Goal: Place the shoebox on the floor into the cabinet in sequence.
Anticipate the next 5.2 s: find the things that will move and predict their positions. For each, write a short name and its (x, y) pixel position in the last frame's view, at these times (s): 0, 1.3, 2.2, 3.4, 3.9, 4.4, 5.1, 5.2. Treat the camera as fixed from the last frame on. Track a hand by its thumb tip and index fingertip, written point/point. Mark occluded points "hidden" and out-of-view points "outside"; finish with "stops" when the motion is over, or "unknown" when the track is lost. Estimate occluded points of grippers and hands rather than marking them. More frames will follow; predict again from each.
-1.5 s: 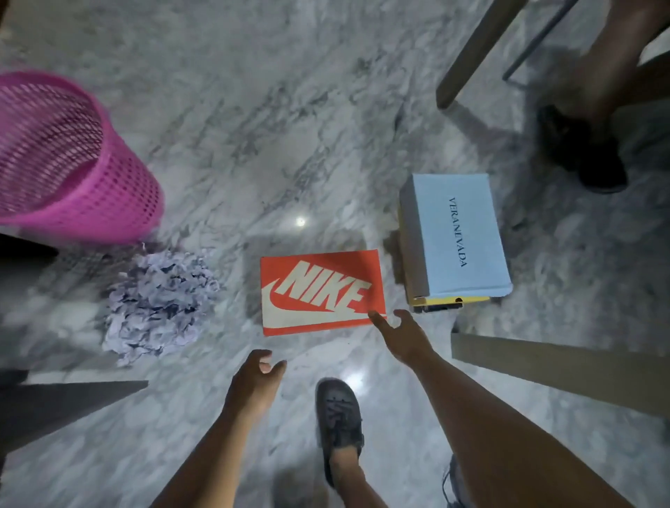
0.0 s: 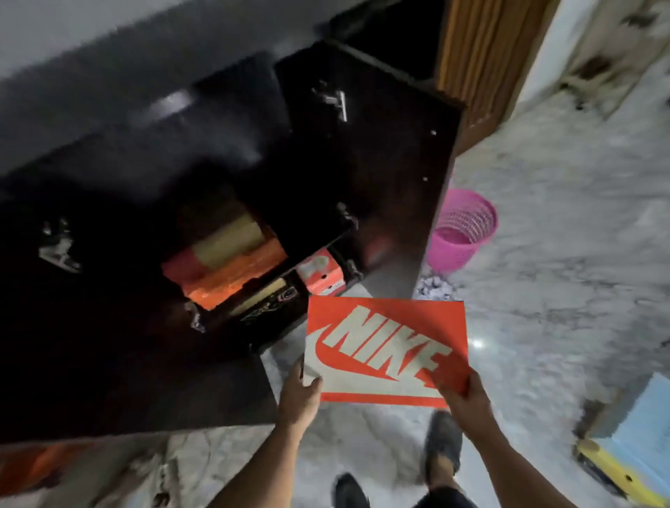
red Nike shoebox: (385, 350) (186, 218) hidden hidden hidden (180, 213) stops
light blue Veranevada shoebox: (641, 432) (641, 432) (641, 432) (652, 424) (541, 404) (353, 336) (296, 208) (295, 212)
left hand: (320, 380)/(314, 359) (142, 244)/(162, 255) (493, 327)/(482, 334) (642, 409)/(621, 410) (519, 396)/(517, 393) (338, 348)/(329, 343) (296, 232)/(281, 225) (296, 233)/(280, 228)
right hand: (432, 386)/(453, 372) (231, 196)/(241, 195) (557, 342)/(613, 361) (669, 459)/outside (561, 434)/(573, 435) (367, 351)/(379, 332) (319, 223)/(327, 205) (314, 227)/(316, 214)

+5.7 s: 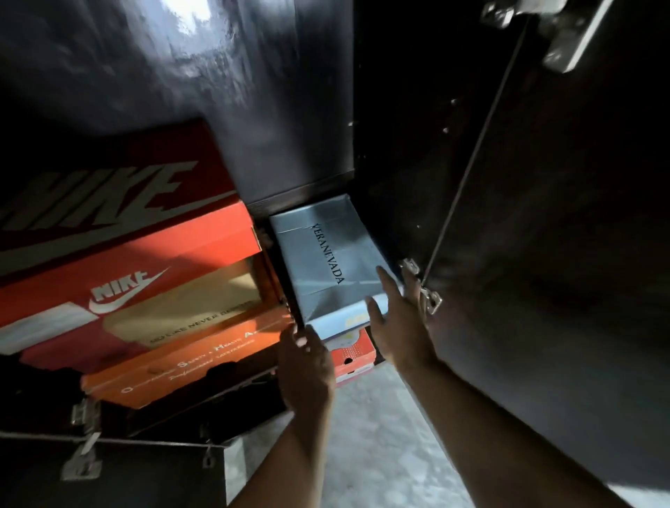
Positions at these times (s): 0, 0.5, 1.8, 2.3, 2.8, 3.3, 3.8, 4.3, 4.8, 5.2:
light blue Veranevada shoebox: (331, 262) (350, 314) stops
yellow Lace Lynelle shoebox: outside outside outside outside outside (338, 259) (323, 232) (336, 257) stops
left hand: (307, 323)/(300, 325) outside outside outside outside (328, 328)/(300, 296) (311, 282)/(292, 263) unknown
right hand: (368, 298)/(378, 268) outside outside outside outside (370, 304)/(402, 281) (368, 258)/(390, 241) (437, 405)/(441, 394) outside outside

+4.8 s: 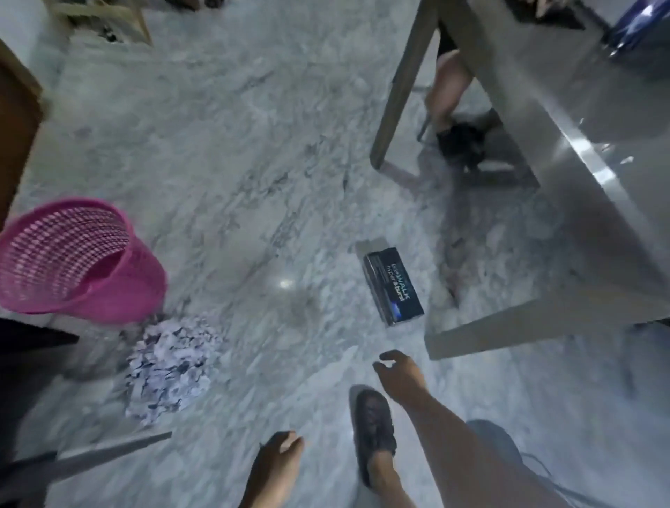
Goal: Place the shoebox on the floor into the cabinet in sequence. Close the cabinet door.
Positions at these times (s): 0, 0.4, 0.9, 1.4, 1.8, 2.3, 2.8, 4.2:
black Skechers shoebox: (393, 285) (393, 285) (389, 299) (364, 322) outside hidden hidden hidden
left hand: (300, 435)/(299, 438) (392, 320)/(381, 319) (388, 315)/(387, 303) (371, 346)/(354, 336) outside unknown
right hand: (377, 365)/(378, 360) (417, 305)/(422, 305) (398, 312)/(406, 306) (381, 342)/(387, 326) outside unknown

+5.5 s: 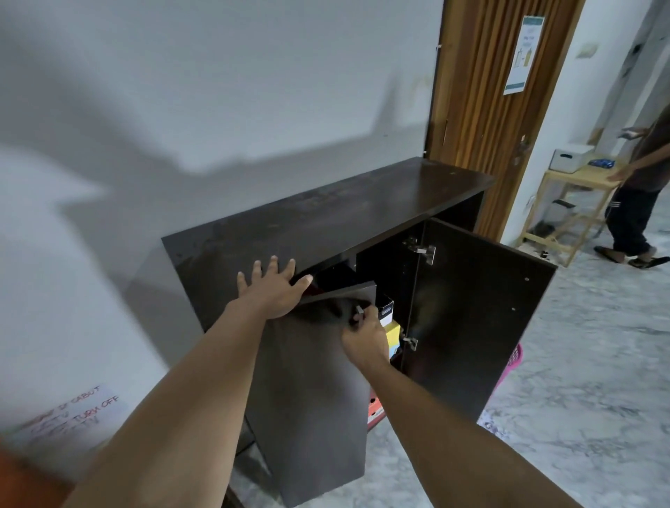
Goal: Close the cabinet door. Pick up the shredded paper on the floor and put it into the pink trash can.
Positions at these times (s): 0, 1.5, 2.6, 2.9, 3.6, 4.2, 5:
dark cabinet door: (314, 393) (303, 354) (303, 354) (303, 354) hidden hidden hidden
dark cabinet door: (471, 319) (400, 333) (367, 302) (367, 302) hidden hidden hidden
handful of shredded paper: hidden hidden hidden hidden hidden (483, 434) (496, 426)
left hand: (308, 276)/(291, 260) (339, 262)/(330, 231) (458, 281)/(452, 273) (494, 366)/(483, 360) (464, 432)/(464, 408) (473, 421)/(475, 416) (477, 405)/(476, 406)
right hand: (344, 325)/(356, 320) (405, 298)/(401, 287) (469, 338)/(481, 329) (542, 382)/(555, 379) (485, 437)/(496, 428) (485, 440)/(487, 431) (492, 425)/(494, 428)

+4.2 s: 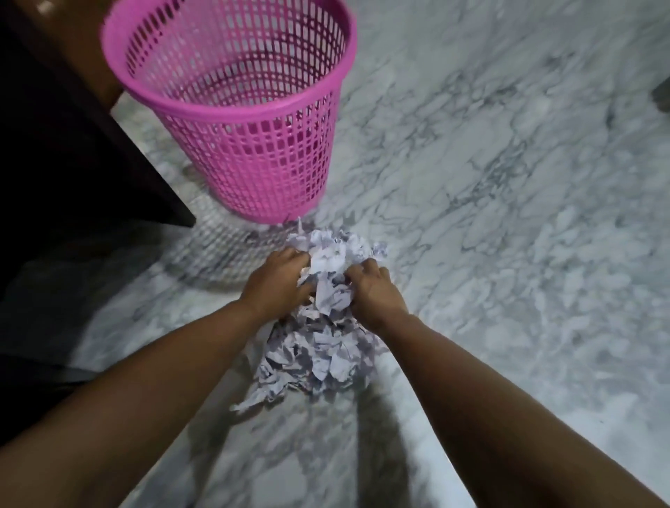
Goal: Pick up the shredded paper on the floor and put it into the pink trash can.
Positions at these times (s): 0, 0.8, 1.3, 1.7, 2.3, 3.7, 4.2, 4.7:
handful of shredded paper: (309, 270) (299, 250) (213, 7) (235, 85) (249, 180) hidden hidden hidden
handful of shredded paper: (343, 283) (364, 259) (330, 12) (273, 66) (281, 182) hidden hidden hidden
handful of shredded paper: hidden hidden hidden hidden (275, 355) (172, 39) hidden hidden
handful of shredded paper: hidden hidden hidden hidden (357, 339) (306, 49) hidden hidden
left hand: (315, 283)/(313, 267) (303, 246)/(302, 250) outside (239, 3)/(227, 15) (290, 429)/(258, 323) (142, 36)/outside (235, 3)/outside (298, 478)/(265, 384)
right hand: (354, 299)/(349, 277) (358, 270)/(364, 271) outside outside (350, 355)/(375, 288) (315, 32)/(322, 58) outside (351, 444)/(380, 352)

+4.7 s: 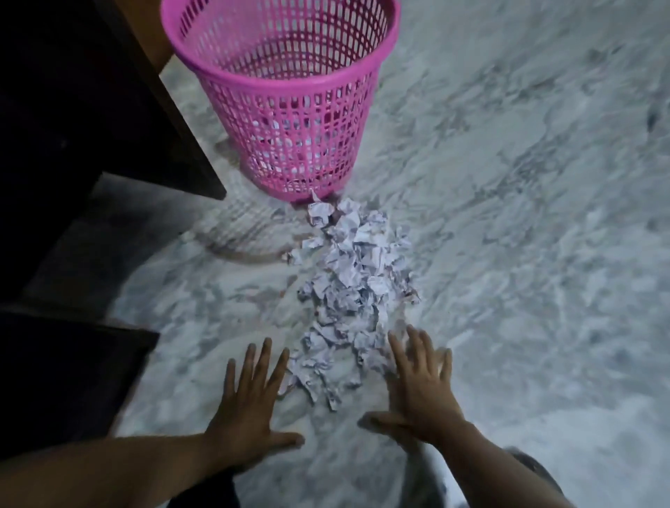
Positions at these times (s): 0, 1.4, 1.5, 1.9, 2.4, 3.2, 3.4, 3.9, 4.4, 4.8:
handful of shredded paper: (314, 361) (328, 268) (321, 248) outside hidden hidden hidden hidden hidden hidden
handful of shredded paper: (368, 344) (380, 270) (371, 252) (346, 5) hidden hidden hidden hidden hidden hidden
handful of shredded paper: hidden hidden hidden hidden hidden hidden hidden hidden (400, 279) (378, 291)
left hand: (310, 438)/(284, 351) (317, 260)/(318, 269) (308, 237)/(308, 247) outside (300, 27)/outside (340, 337)/(342, 292) (353, 339)/(359, 295) (375, 343)/(368, 288) (359, 309)/(368, 290) (357, 328)/(353, 269)
right hand: (361, 414)/(395, 333) (385, 246)/(387, 259) (384, 222)/(387, 235) outside outside (360, 349)/(360, 324) (364, 324)/(358, 317) (394, 306)/(392, 314) (435, 251)/(434, 264) (360, 341)/(373, 284)

